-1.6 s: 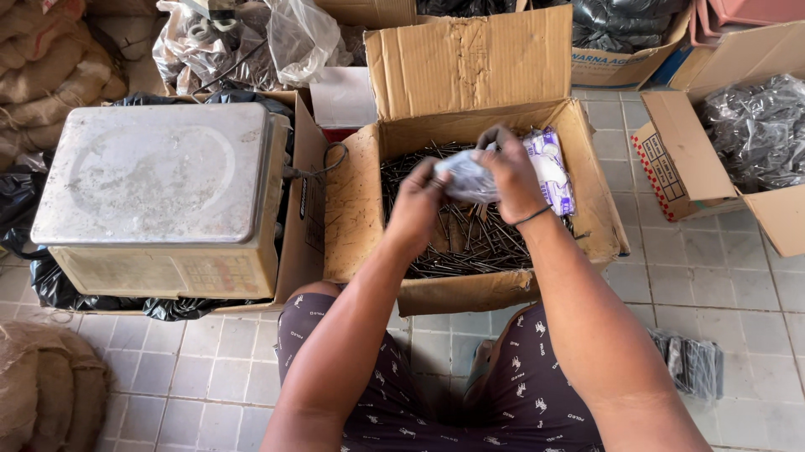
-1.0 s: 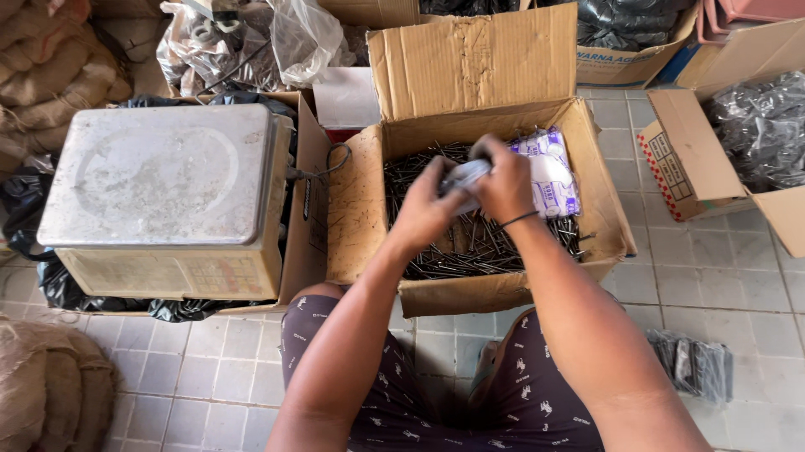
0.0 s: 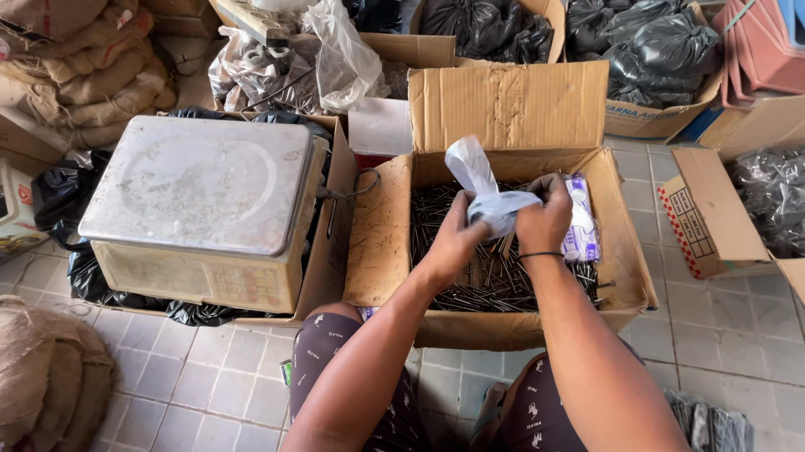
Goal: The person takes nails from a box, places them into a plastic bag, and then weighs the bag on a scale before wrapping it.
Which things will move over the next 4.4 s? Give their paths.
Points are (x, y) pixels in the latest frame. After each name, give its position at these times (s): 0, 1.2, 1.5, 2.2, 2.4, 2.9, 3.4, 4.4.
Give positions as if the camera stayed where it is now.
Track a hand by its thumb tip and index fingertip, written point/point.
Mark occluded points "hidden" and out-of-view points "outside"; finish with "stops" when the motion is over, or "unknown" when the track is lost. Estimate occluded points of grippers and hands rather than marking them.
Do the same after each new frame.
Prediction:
small translucent plastic bag: (492, 201) (493, 205) (491, 204) (487, 209) (513, 210) (483, 223) (510, 221) (494, 220)
left hand: (487, 227)/(487, 203) (489, 225)/(491, 214) (487, 222)/(477, 208) (481, 206)/(464, 203) (512, 225)/(491, 214) (464, 209)/(467, 197) (497, 238)/(507, 221) (467, 225)/(467, 204)
right hand: (528, 194)/(530, 192) (507, 196)/(514, 200) (504, 189)/(513, 189) (510, 192)/(521, 197) (532, 181)/(542, 182) (487, 237)/(497, 231) (520, 206)/(525, 199) (510, 208)/(516, 197)

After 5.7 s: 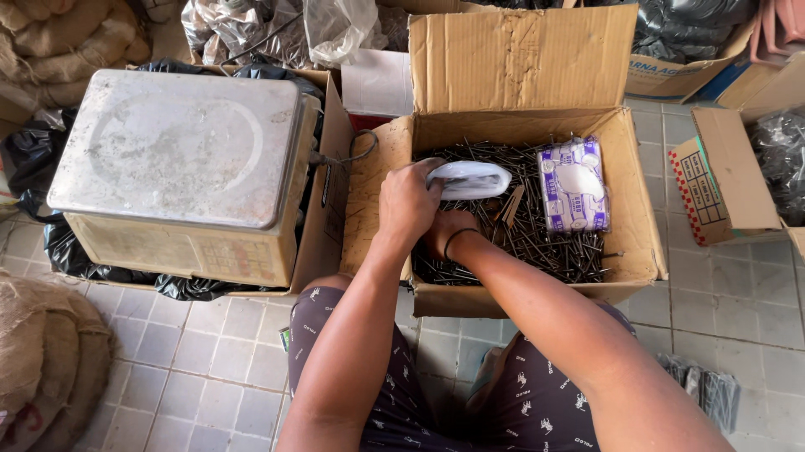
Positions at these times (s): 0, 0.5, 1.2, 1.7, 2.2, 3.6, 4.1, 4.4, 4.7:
small translucent plastic bag: (469, 181) (471, 177) (472, 139) (469, 140) (444, 121) (461, 126) (492, 161) (505, 179) (481, 148)
left hand: (439, 179)/(444, 162) (440, 178)/(444, 163) (458, 152)/(448, 144) (461, 158)/(459, 143) (442, 144)/(445, 134) (451, 150)/(448, 138) (476, 174)/(466, 158) (483, 188)/(481, 174) (464, 165)/(448, 152)
right hand: (425, 233)/(435, 233) (438, 238)/(435, 232) (480, 182)/(471, 181) (463, 208)/(456, 199) (442, 205)/(431, 194) (452, 258)/(446, 245) (442, 234)/(435, 231) (443, 237)/(435, 228) (447, 250)/(449, 244)

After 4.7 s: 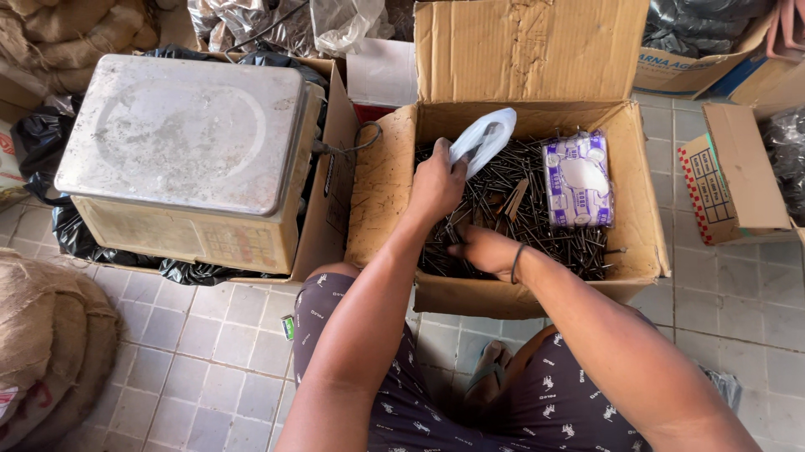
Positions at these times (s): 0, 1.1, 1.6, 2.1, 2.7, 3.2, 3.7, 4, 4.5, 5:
small translucent plastic bag: (483, 141) (514, 141) (500, 164) (496, 180) (484, 205) stops
handful of dark nails: (453, 237) (526, 183) (502, 184) (499, 193) (485, 202) stops
left hand: (466, 157)/(450, 144) (485, 181)/(484, 164) (483, 182)/(477, 168) (482, 194)/(468, 176) (462, 202)/(456, 194) (465, 202)/(454, 186) (461, 191)/(448, 182) (458, 192)/(447, 179) (455, 190)/(445, 179) (456, 177)/(448, 170)
right hand: (448, 243)/(449, 238) (512, 157)/(507, 156) (492, 168)/(498, 160) (502, 194)/(507, 190) (495, 203)/(481, 191) (496, 191)/(495, 190) (475, 246)/(483, 246) (465, 248)/(482, 254) (463, 251)/(469, 244) (473, 246)/(482, 250)

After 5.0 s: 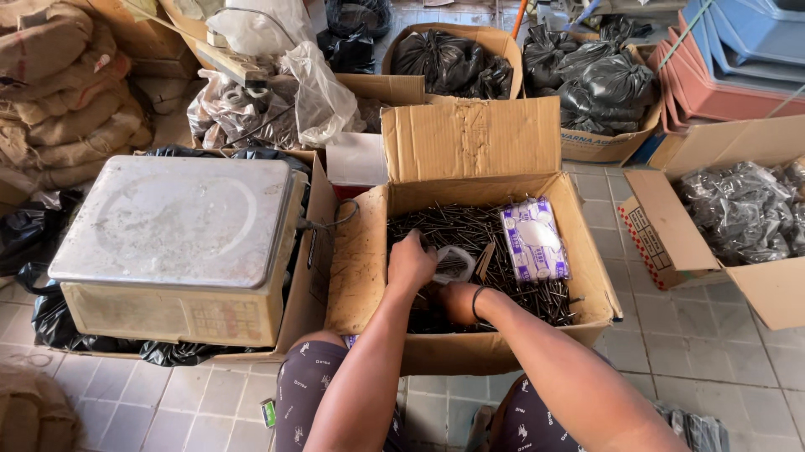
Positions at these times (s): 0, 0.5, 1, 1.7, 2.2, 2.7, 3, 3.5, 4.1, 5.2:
handful of dark nails: hidden (449, 248) (446, 236) (474, 231) (469, 226) (460, 226) (460, 220) (448, 225) (435, 221) (454, 226)
left hand: (427, 246)/(420, 240) (439, 215)/(438, 221) (446, 234)/(451, 240) (465, 239)/(467, 249) (455, 234)/(460, 245) (456, 238)/(465, 241) (452, 231)/(465, 235) (449, 235)/(459, 239) (430, 229)/(438, 228) (451, 233)/(458, 234)
right hand: (450, 309)/(459, 312) (447, 261)/(446, 262) (445, 232)/(454, 236) (495, 184)/(482, 201) (548, 186)/(524, 190) (548, 181)/(524, 185) (468, 207)/(463, 214) (460, 212)/(459, 215) (434, 251)/(425, 257) (447, 228)/(457, 218)

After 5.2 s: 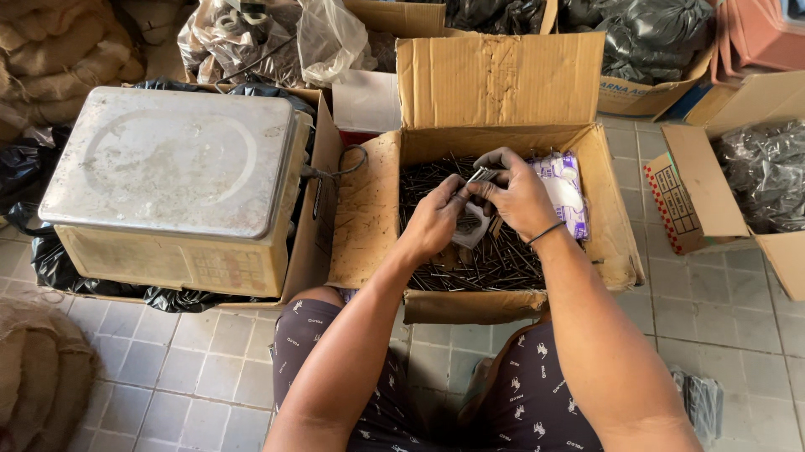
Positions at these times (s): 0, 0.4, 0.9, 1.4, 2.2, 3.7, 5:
small translucent plastic bag: (469, 226) (469, 226) (469, 226) (466, 224) (455, 211) (472, 213) (480, 218)
handful of dark nails: (472, 182) (466, 200) (467, 210) (467, 218) hidden hidden hidden
left hand: (468, 190)/(475, 190) (447, 208)/(457, 189) (458, 215)/(460, 195) (443, 231)/(440, 215) (446, 214)/(440, 210) (451, 210)/(442, 203) (470, 178)/(464, 176)
right hand: (464, 183)/(476, 173) (472, 187)/(472, 188) (479, 200)/(473, 193) (483, 208)/(477, 204) (474, 207)/(467, 204) (468, 279)/(471, 270) (475, 242)/(464, 233)

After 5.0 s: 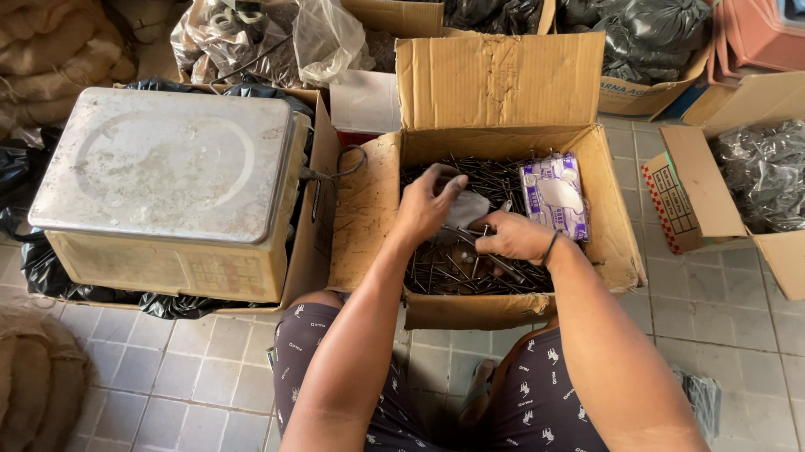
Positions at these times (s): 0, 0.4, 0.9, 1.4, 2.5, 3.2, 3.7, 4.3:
handful of dark nails: (491, 252) (480, 226) (458, 224) (453, 226) (467, 181) (446, 206) (457, 205) (453, 188)
left hand: (467, 178)/(460, 176) (478, 195)/(470, 204) (463, 189)/(453, 197) (454, 172)/(452, 182) (402, 170)/(443, 172) (458, 167)/(465, 171) (467, 181)/(454, 187) (423, 169)/(419, 169)
right hand: (472, 242)/(461, 233) (472, 232)/(466, 231) (447, 238)/(442, 236) (434, 239)/(435, 241) (451, 178)/(448, 181) (433, 218)/(429, 219) (455, 216)/(459, 218) (464, 183)/(466, 177)

